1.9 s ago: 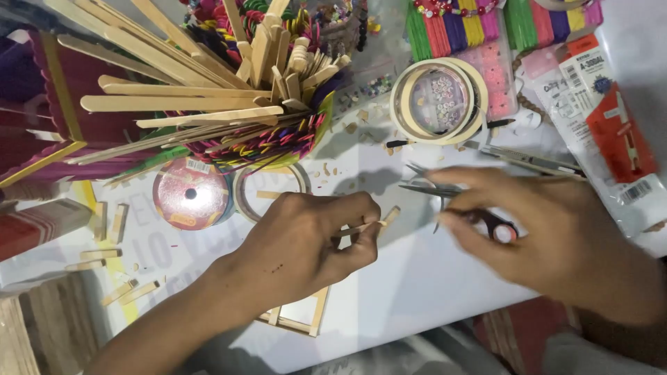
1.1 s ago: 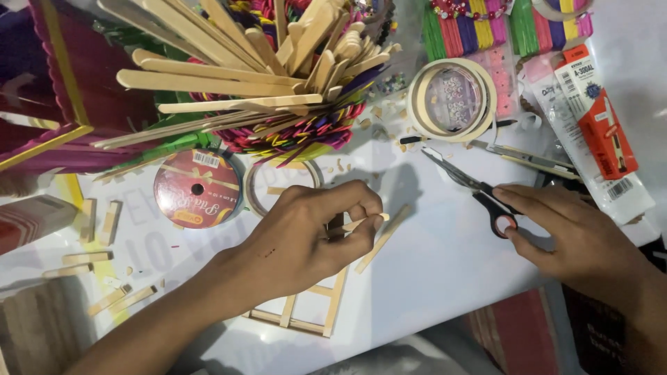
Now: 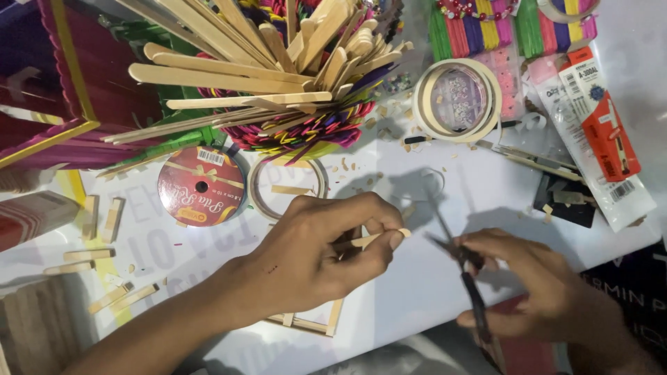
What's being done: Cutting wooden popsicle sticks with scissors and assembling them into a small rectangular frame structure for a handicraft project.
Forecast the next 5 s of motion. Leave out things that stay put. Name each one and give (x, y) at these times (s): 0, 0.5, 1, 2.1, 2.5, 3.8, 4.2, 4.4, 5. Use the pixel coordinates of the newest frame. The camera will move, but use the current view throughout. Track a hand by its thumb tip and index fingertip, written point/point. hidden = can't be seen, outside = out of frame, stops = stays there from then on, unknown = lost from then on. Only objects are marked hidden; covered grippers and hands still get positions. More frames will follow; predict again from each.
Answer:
black scissors with red-lined handles: (464, 269) (438, 268) (429, 256) (424, 251) (423, 249) (425, 262) (429, 260) (467, 245) (498, 194)
thin cut wooden stick: (370, 241) (374, 245) (365, 239) (361, 232) (361, 231) (364, 244) (368, 250) (365, 244) (361, 208)
left hand: (394, 241)/(393, 237) (392, 244)/(406, 242) (403, 234)/(408, 245) (396, 224)/(401, 236) (399, 224)/(400, 237) (403, 241)/(407, 246) (405, 249)/(412, 250) (404, 243)/(406, 244) (379, 221)/(378, 201)
right hand: (466, 324)/(465, 240) (434, 311)/(446, 239) (432, 314)/(433, 243) (426, 306)/(428, 244) (423, 305)/(426, 241) (421, 321)/(427, 244) (416, 304)/(431, 248) (450, 301)/(465, 222) (527, 224)/(512, 200)

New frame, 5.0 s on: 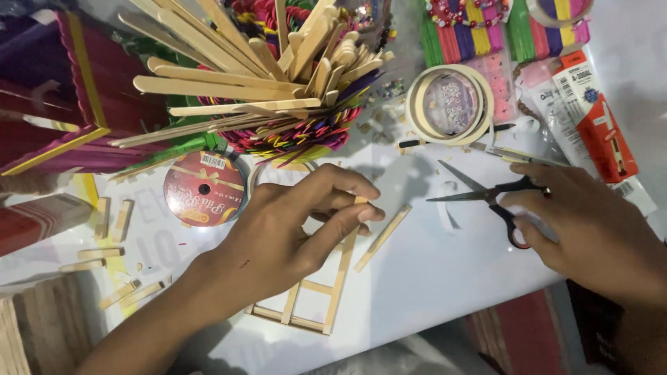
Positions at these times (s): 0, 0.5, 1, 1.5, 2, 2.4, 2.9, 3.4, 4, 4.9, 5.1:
black scissors with red-lined handles: (492, 196) (525, 166) stops
thin cut wooden stick: (349, 205) (362, 204) (375, 202) (383, 209) (388, 217) (390, 218) (390, 218) (388, 219) (378, 224) (390, 219) (388, 217)
thin white tape roll: (448, 104) (450, 100) (420, 153) (428, 197) (434, 199) (437, 199) (438, 200) (435, 201) (427, 205) (412, 193) (409, 194)
left hand: (365, 217)/(366, 199) (380, 185)/(383, 184) (378, 211)/(380, 200) (379, 213)/(387, 205) (384, 221)/(391, 212) (387, 222)/(396, 211) (387, 222)/(397, 209) (389, 224)/(393, 214) (392, 226)/(394, 211) (365, 218)/(366, 232) (377, 217)/(364, 228)
right hand: (524, 226)/(509, 202) (437, 125)/(418, 132) (424, 198)/(413, 192) (406, 216)/(401, 198) (408, 216)/(412, 201) (409, 216)/(415, 199) (409, 214)/(419, 199) (406, 217)/(418, 206) (408, 228)/(414, 216) (395, 219)/(395, 216) (395, 217)/(390, 204)

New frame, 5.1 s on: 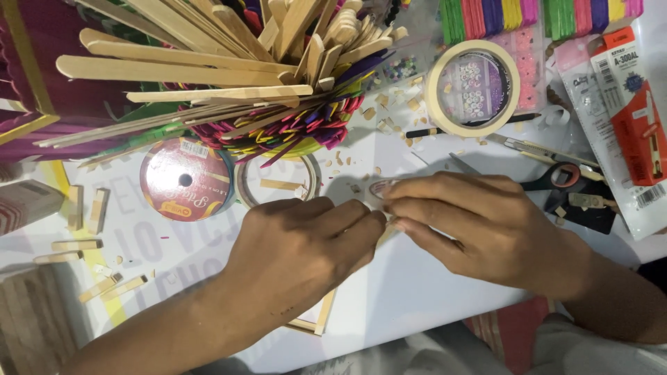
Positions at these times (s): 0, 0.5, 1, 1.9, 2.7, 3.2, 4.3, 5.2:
thin cut wooden stick: (387, 219) hidden hidden (398, 220) (382, 226) (365, 198) (385, 209) (381, 220)
thin white tape roll: (412, 195) (414, 198) (421, 198) (434, 199) (449, 215) (459, 191) (442, 183) (449, 208)
left hand: (374, 217)/(359, 230) (388, 225)/(361, 228) (385, 233)/(375, 232) (386, 228)/(405, 216) (402, 235)/(402, 219) (328, 209)/(300, 205) (381, 222)/(392, 214) (368, 226)/(383, 233)
right hand: (394, 220)/(389, 205) (400, 224)/(397, 217) (403, 240)/(408, 231) (415, 229)/(420, 208) (417, 223)/(413, 210) (419, 205)/(429, 190) (429, 194)/(414, 189) (416, 220)/(409, 206)

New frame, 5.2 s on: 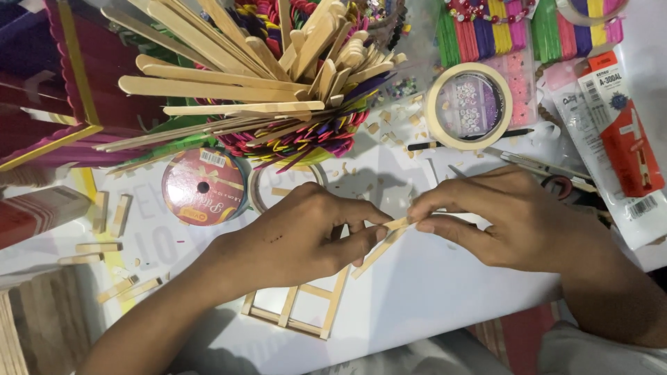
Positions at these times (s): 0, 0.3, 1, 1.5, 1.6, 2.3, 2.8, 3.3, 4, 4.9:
thin cut wooden stick: (388, 227) (388, 231) (390, 236) (391, 235) (392, 231) (392, 220) (386, 219) (379, 217) (393, 202) (375, 229)
thin white tape roll: (450, 216) (449, 221) (452, 226) (451, 226) (448, 223) (437, 225) (438, 220) (463, 187) (495, 147) (476, 114)
left hand: (376, 232)/(389, 239) (381, 236)/(395, 242) (381, 243)/(396, 245) (379, 242)/(393, 244) (389, 239)/(396, 234) (384, 227)/(373, 230) (389, 214)/(380, 210) (392, 212)/(381, 211) (388, 202)/(396, 206) (411, 236)/(422, 207)
right hand: (420, 227)/(413, 214) (414, 233)/(408, 220) (414, 235)/(408, 226) (416, 233)/(411, 227) (413, 227)/(411, 225) (405, 220)/(399, 209) (399, 216)/(402, 202) (406, 207)/(415, 213) (487, 142)/(495, 138) (455, 140)/(466, 114)

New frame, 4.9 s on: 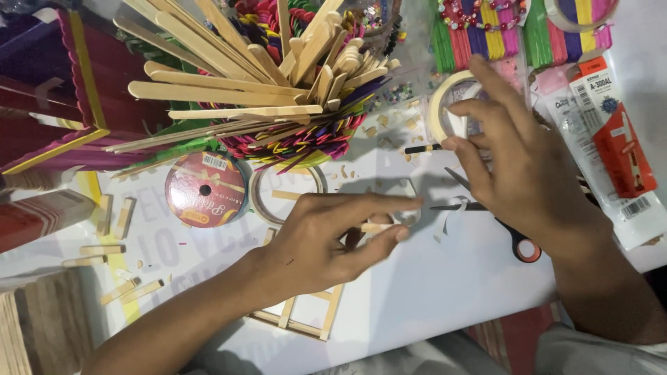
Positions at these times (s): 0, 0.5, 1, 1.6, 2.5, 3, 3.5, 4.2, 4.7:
thin cut wooden stick: (370, 227) (379, 219) (388, 212) (391, 211) (386, 206) (389, 207) (389, 212) (392, 208) (388, 200)
thin white tape roll: (469, 117) (487, 117) (480, 126) stops
left hand: (405, 234)/(415, 206) (402, 240)/(430, 224) (385, 217)/(406, 162) (380, 221)/(397, 180) (374, 213)/(396, 170) (376, 215)/(397, 172) (378, 220)/(406, 193) (355, 230)/(405, 205) (365, 211)/(390, 180)
right hand: (448, 141)/(458, 116) (440, 145)/(447, 95) (414, 237)/(411, 179) (399, 209)/(397, 202) (398, 203)/(395, 194) (403, 203)/(396, 197) (402, 205)/(419, 198) (404, 203)/(414, 196) (398, 199)/(395, 191)

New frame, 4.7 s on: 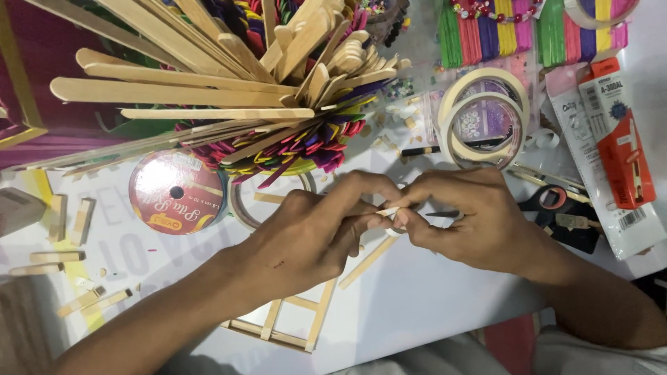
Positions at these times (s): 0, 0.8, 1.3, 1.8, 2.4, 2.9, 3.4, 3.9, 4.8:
thin cut wooden stick: (386, 213) (392, 208) (411, 217) (402, 213) (399, 227) (399, 213) (399, 211) (400, 213) (397, 208)
left hand: (360, 224)/(390, 192) (386, 222)/(394, 195) (378, 236)/(359, 228) (380, 229)/(396, 216) (378, 242)/(389, 231) (374, 226)/(391, 217) (375, 227)/(390, 219) (371, 221)/(387, 223) (373, 217)/(393, 212)
right hand: (397, 212)/(394, 202) (417, 196)/(407, 190) (419, 215)/(419, 206) (412, 208)/(405, 209) (406, 218)/(410, 226) (411, 210)/(402, 218) (404, 205)/(410, 216) (410, 211)/(402, 217) (412, 205)/(406, 201)

